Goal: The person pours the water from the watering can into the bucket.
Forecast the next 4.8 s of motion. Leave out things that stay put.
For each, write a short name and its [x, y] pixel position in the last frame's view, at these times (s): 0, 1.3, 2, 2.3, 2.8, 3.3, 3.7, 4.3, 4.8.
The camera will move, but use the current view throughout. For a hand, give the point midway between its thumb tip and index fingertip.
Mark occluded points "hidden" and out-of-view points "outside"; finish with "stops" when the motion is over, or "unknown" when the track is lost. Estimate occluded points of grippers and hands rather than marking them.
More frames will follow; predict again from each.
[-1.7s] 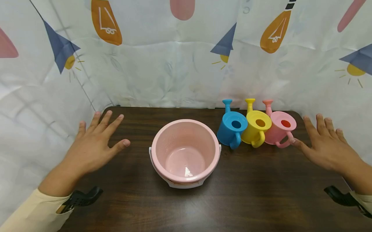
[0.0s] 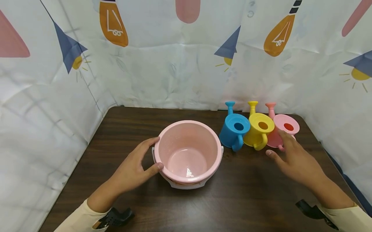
right hand: [268, 141] [249, 146] [241, 146] [237, 145] [234, 146] [232, 147] [237, 146] [241, 144] [249, 144]

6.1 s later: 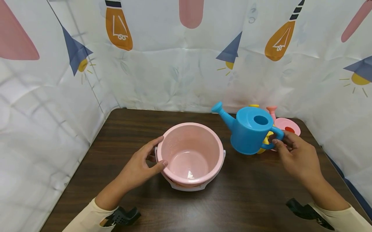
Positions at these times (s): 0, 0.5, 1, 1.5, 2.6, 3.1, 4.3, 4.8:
blue watering can: [250, 130] [250, 131] [247, 135] [244, 138] [239, 139] [238, 138] [234, 137] [234, 136]
right hand: [273, 138] [275, 135] [272, 138] [270, 139] [264, 136] [261, 131] [254, 128] [253, 128]

